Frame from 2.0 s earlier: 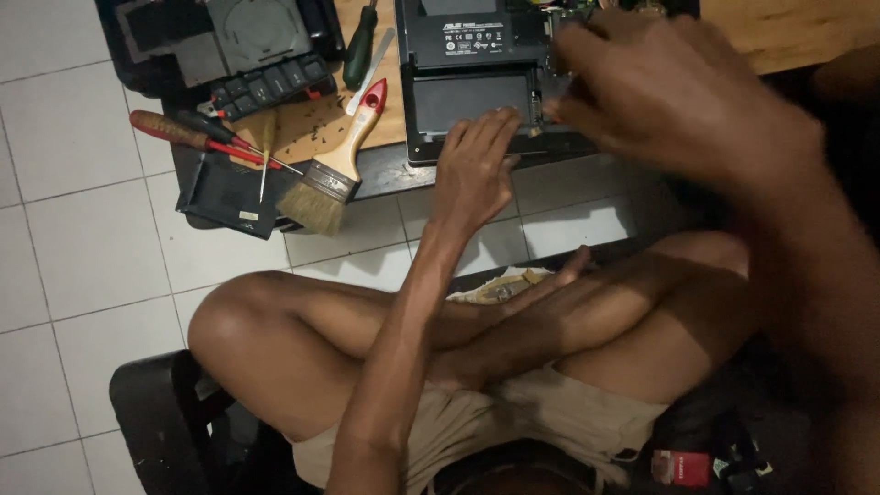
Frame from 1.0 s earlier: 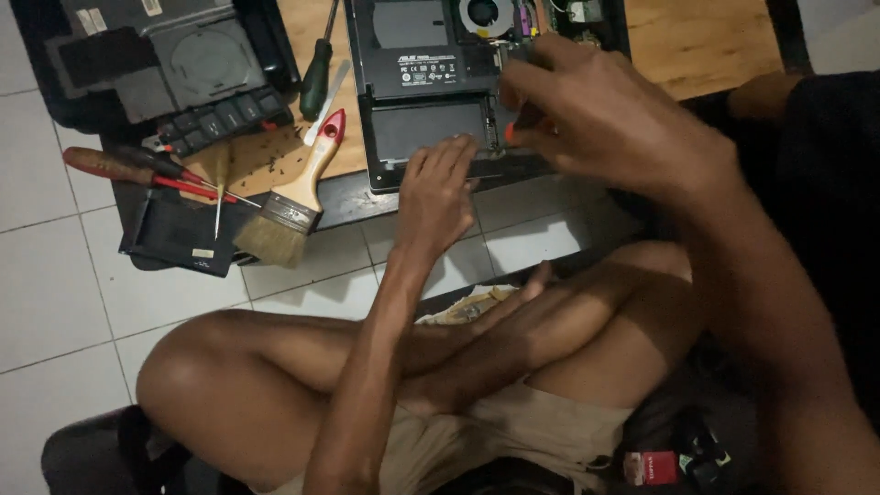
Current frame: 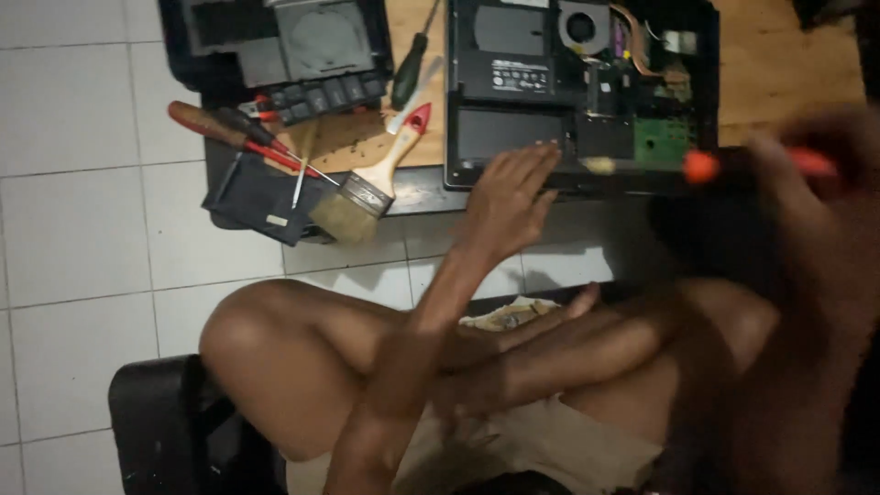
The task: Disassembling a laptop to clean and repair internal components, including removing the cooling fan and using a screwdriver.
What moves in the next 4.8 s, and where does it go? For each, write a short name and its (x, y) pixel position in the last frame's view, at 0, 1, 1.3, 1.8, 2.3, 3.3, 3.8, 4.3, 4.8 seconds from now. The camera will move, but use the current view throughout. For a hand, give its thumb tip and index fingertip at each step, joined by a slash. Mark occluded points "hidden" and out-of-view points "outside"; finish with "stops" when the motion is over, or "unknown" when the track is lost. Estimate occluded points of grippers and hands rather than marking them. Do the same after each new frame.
orange and black handled screwdriver: (703, 166) (700, 300) (703, 301) (681, 274) (660, 283) (827, 186) (825, 157) (776, 151) (744, 149)
left hand: (554, 193)/(558, 153) (359, 142)/(366, 155) (378, 160)/(382, 163) (564, 274)/(568, 270) (565, 279)/(578, 276) (625, 210)/(626, 180) (632, 190)/(659, 156) (634, 196)/(662, 155) (691, 175)/(707, 149)
right hand: (753, 148)/(785, 140) (750, 289)/(759, 291) (753, 290)/(759, 293) (725, 256)/(727, 260) (697, 263)/(705, 265) outside outside (812, 136)/(855, 119) (738, 124)/(803, 119)

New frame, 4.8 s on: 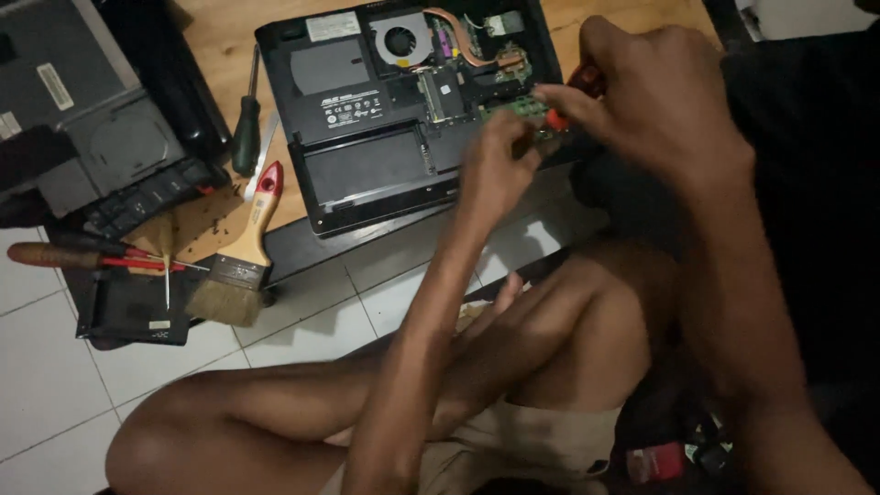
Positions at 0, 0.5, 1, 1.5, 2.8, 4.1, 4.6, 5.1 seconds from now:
orange and black handled screwdriver: (557, 120) (570, 122) (566, 129) (558, 133) (564, 135) stops
left hand: (542, 149)/(547, 121) (559, 139)/(559, 139) (545, 144)/(562, 142) (508, 183)/(506, 134) (521, 165)/(519, 134) (499, 170)/(499, 138) stops
right hand: (540, 99)/(596, 75) (627, 75)/(629, 43) (591, 121)/(596, 86) (569, 137)/(570, 113) (572, 128)/(593, 109) (564, 119)/(588, 97) (567, 119)/(587, 91) (571, 109)/(589, 96)

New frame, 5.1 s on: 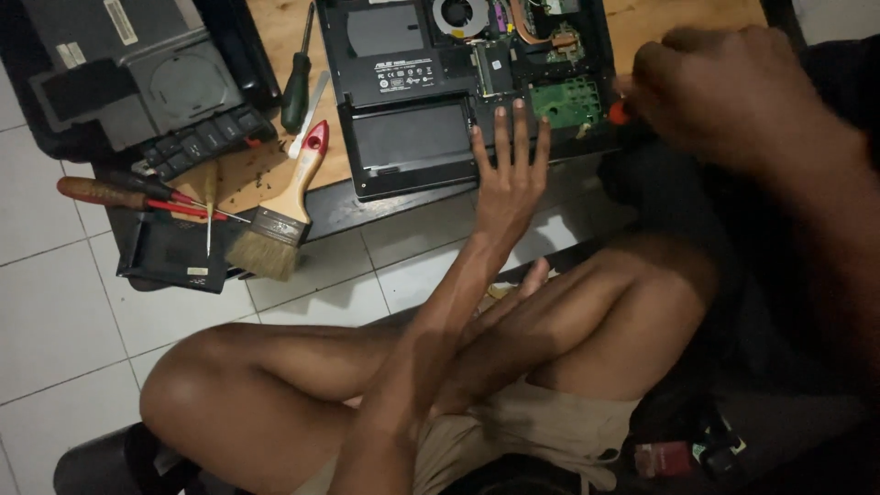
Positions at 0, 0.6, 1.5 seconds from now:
left hand: (541, 152)/(547, 117) (540, 151)/(549, 119) (507, 173)/(541, 122)
right hand: (629, 88)/(649, 76) (630, 104)/(653, 70) (638, 114)/(642, 82)

